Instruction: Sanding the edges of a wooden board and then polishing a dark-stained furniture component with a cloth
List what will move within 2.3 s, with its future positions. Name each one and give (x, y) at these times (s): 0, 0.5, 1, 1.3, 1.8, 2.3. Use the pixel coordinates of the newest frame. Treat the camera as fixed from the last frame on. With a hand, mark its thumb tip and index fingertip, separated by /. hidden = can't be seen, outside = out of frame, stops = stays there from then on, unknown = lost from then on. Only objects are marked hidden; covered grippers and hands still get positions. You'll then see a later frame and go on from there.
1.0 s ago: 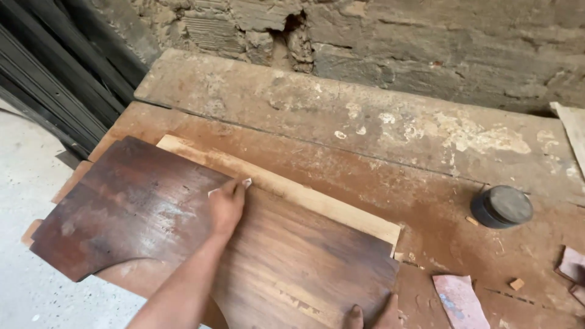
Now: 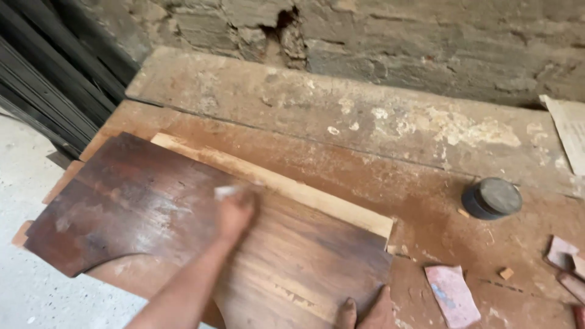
small pale sandpaper piece: (234, 191) (219, 196) (214, 201) (334, 258) (348, 268) (362, 262)
left hand: (251, 196)/(253, 187) (235, 197)/(240, 206) (232, 203)/(237, 198) (360, 276)/(364, 268) (373, 289)/(371, 288) (388, 287)/(389, 283)
right hand: (352, 302)/(389, 289) (354, 303)/(394, 290) (352, 302)/(391, 289) (354, 305)/(390, 289) (369, 310)/(388, 290) (369, 314)/(380, 300)

